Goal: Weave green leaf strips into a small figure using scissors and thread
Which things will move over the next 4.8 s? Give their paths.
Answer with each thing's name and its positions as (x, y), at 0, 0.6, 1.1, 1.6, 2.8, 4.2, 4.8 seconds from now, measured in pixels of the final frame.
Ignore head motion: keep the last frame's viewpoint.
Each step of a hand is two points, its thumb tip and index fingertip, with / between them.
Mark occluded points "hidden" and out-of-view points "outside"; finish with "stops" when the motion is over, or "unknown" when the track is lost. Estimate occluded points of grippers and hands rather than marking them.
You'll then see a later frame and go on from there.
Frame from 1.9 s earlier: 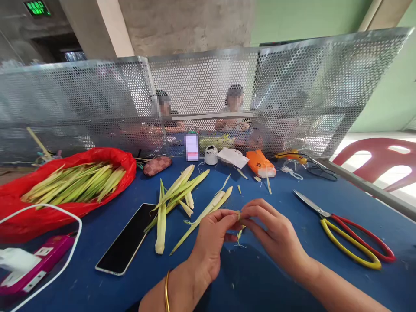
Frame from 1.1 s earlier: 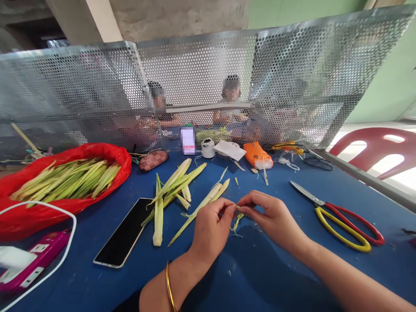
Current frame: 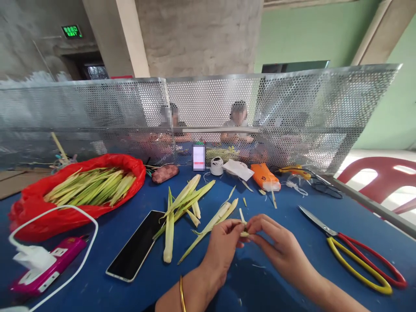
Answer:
small woven leaf figure: (244, 230) (244, 229) (248, 225) (253, 226) (246, 236) (250, 240) (250, 239)
left hand: (248, 221)/(251, 227) (248, 220)/(245, 225) (249, 219)/(245, 220) (254, 224)/(252, 227) (251, 224)/(251, 234) (252, 232)/(251, 235) (254, 229)/(251, 234)
right hand: (250, 232)/(252, 240) (251, 232)/(253, 240) (265, 214)/(265, 221) (257, 223)/(258, 231) (252, 227)/(253, 239) (250, 230)/(248, 226) (258, 229)/(252, 234)

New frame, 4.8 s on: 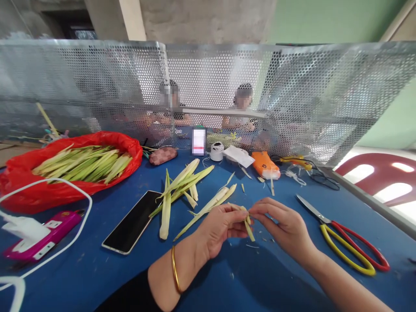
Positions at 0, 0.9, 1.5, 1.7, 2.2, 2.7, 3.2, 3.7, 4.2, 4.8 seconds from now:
small woven leaf figure: (247, 222) (244, 216) (246, 220) (245, 220) (243, 204) (181, 168) (184, 168) (183, 171) (188, 173) (150, 165)
left hand: (252, 213)/(247, 217) (249, 218)/(251, 221) (250, 216)/(248, 216) (249, 222)/(254, 223) (236, 204)/(240, 207) (180, 161)/(182, 165) (181, 161)/(184, 164) (179, 164)/(181, 166) (184, 168)/(187, 170) (150, 161)/(149, 159)
right hand: (255, 212)/(249, 217) (248, 214)/(251, 223) (252, 216)/(252, 221) (251, 219)/(256, 230) (254, 207)/(251, 214) (197, 209)/(200, 212) (218, 186)/(223, 196) (249, 156)/(247, 159) unknown

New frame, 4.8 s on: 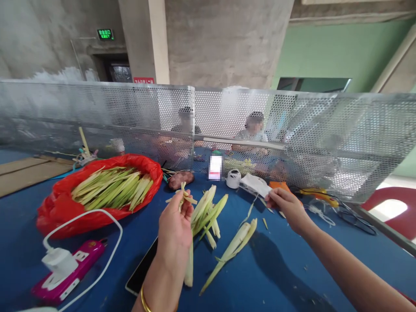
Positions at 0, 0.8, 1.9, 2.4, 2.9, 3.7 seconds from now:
small woven leaf figure: (185, 197) (256, 234) (280, 264) (251, 234) (231, 218) (280, 261)
tangled bundle of white thread: (320, 213) (319, 206) (296, 241) (302, 241) (316, 237) (289, 256)
left hand: (184, 193)/(184, 191) (258, 224)/(254, 230) (288, 259)/(282, 259) (252, 225)/(251, 224) (238, 211)/(234, 211) (283, 255)/(283, 256)
right hand: (267, 191)/(269, 200) (318, 204)/(319, 201) (300, 240)/(301, 250) (309, 236)/(309, 244) (321, 225)/(317, 229) (294, 244)/(285, 245)

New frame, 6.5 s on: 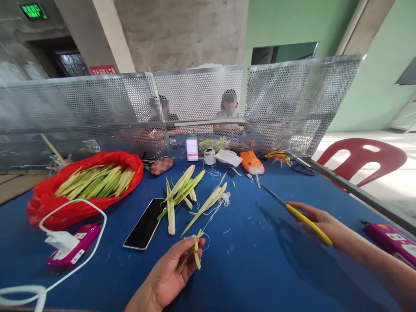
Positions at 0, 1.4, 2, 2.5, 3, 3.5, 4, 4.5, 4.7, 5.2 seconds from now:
small woven leaf figure: (195, 250) (208, 193) (211, 198) (230, 214) (231, 217) (228, 214) (227, 213) (223, 209) stops
scissors with red and yellow handles: (296, 213) (278, 210) stops
tangled bundle of white thread: (225, 198) (225, 198) (227, 155) hidden hidden hidden hidden hidden hidden hidden
short piece of white thread: hidden (212, 207) hidden hidden hidden hidden (233, 206) (241, 195) (235, 205) (228, 225)
left hand: (195, 241)/(196, 239) (206, 187)/(208, 186) (209, 193)/(211, 192) (234, 208)/(233, 211) (234, 208)/(237, 212) (228, 208)/(232, 209) (227, 206)/(229, 207) (223, 203)/(226, 204) (227, 205)/(228, 206) (229, 202)/(226, 206)
right hand: (293, 222)/(285, 208) (238, 203)/(238, 198) (222, 158)/(223, 153) (231, 205)/(232, 205) (234, 207)/(235, 212) (233, 208)/(225, 208) (235, 202)/(238, 208) (254, 189)/(253, 193) (247, 195)/(242, 188) (233, 207)/(234, 216)

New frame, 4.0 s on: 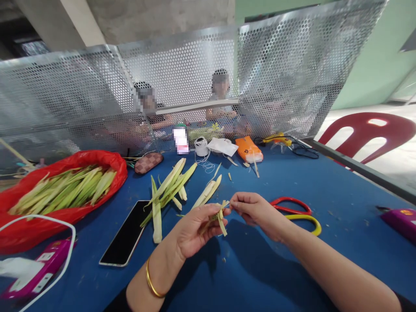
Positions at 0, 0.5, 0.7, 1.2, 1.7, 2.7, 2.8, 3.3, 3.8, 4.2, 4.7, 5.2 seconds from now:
small woven leaf figure: (220, 215) (215, 210) (218, 213) (218, 211) (227, 224) (228, 215) (223, 211) (226, 226) (224, 214) (225, 212) (221, 211) (225, 224)
short piece of white thread: (227, 206) (236, 192) (230, 205) (222, 231) (228, 230) (241, 229) (239, 229) hidden hidden hidden (223, 232) (225, 227)
left hand: (220, 207)/(223, 208) (215, 203)/(218, 204) (219, 206)/(221, 207) (222, 203)/(219, 207) (231, 213)/(229, 217) (227, 213)/(230, 213) (223, 207)/(223, 207) (234, 212)/(230, 215) (229, 216)/(233, 214) (226, 211)/(226, 211) (223, 204)/(222, 203) (229, 210)/(231, 216)
right hand: (229, 202)/(233, 209) (251, 183)/(250, 187) (244, 191)/(238, 182) (227, 207)/(229, 217) (232, 212)/(229, 218) (225, 208)/(230, 217) (226, 209)/(229, 219) (231, 212)/(228, 220) (228, 204)/(231, 215) (225, 205)/(231, 215) (227, 210)/(232, 223) (231, 213)/(228, 219)

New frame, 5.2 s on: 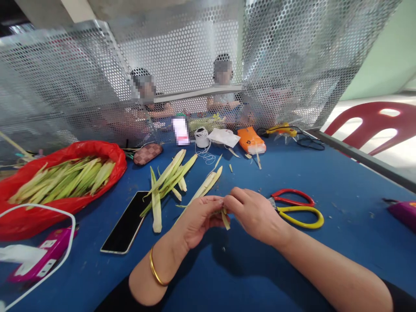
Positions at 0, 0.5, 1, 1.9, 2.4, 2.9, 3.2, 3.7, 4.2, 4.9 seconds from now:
small woven leaf figure: (224, 215) (222, 207) (227, 213) (217, 203) (225, 208) (217, 198) (217, 201) (228, 211) (217, 199) (219, 202)
short piece of white thread: (224, 217) (227, 212) (230, 207) (221, 223) (229, 217) (222, 223) (221, 224) (231, 203) (219, 224) (221, 224)
left hand: (229, 201)/(231, 207) (229, 202)/(231, 203) (237, 211)/(231, 208) (223, 199)/(219, 197) (234, 206)/(230, 205) (221, 194)/(217, 194) (223, 196)/(218, 194) (236, 208)/(231, 207) (222, 194)/(215, 196) (217, 202)/(220, 205)
right hand: (231, 204)/(228, 210) (231, 198)/(231, 208) (227, 198)/(233, 203) (228, 202)/(222, 207) (228, 197)/(232, 204) (223, 202)/(226, 210) (228, 205)/(221, 212) (231, 192)/(233, 199) (224, 202)/(225, 211) (226, 199)/(224, 205)

